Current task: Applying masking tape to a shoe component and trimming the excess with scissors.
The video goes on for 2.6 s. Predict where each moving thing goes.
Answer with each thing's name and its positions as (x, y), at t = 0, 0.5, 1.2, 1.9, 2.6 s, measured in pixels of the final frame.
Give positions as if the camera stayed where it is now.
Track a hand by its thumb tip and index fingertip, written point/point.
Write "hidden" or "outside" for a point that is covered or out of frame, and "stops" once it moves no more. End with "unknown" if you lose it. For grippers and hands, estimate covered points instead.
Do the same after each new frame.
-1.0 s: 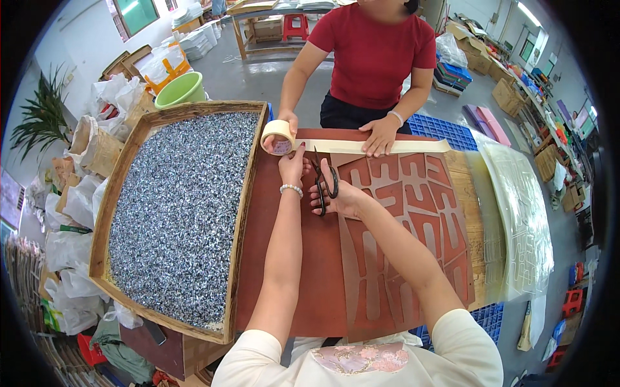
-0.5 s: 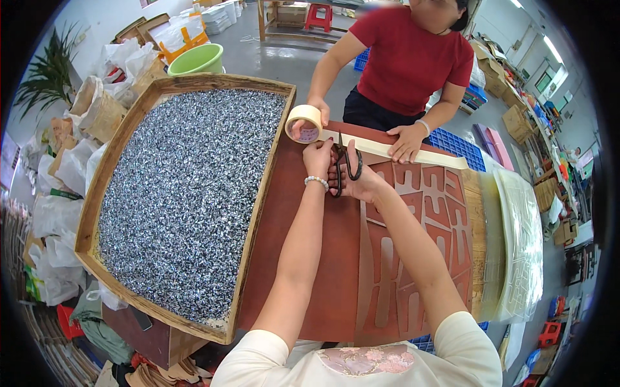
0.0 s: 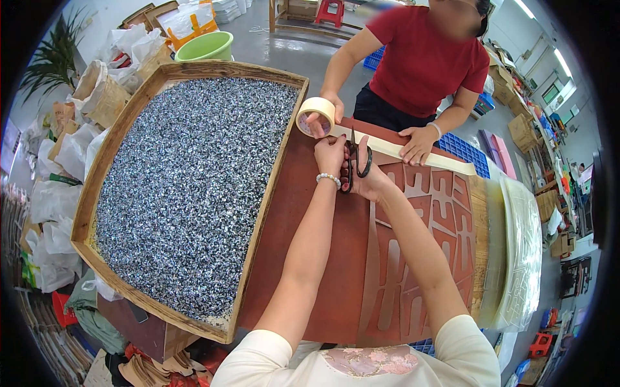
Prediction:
black scissors: (354, 157) (356, 158) (376, 151) (474, 288) (434, 328)
brown sheet with cut-outs: (422, 242) (422, 242) (422, 242) (421, 245) (404, 252)
strip of masking tape: (412, 156) (413, 155) (418, 158) (432, 161) (394, 173)
left hand: (344, 135)/(344, 144) (342, 134)/(343, 143) (333, 129)/(324, 135) (358, 128)/(354, 139) (275, 163)/(267, 156)
right hand: (367, 134)/(345, 164) (364, 135)/(352, 161) (393, 133)/(372, 162) (478, 289)/(461, 298) (421, 331)/(431, 332)

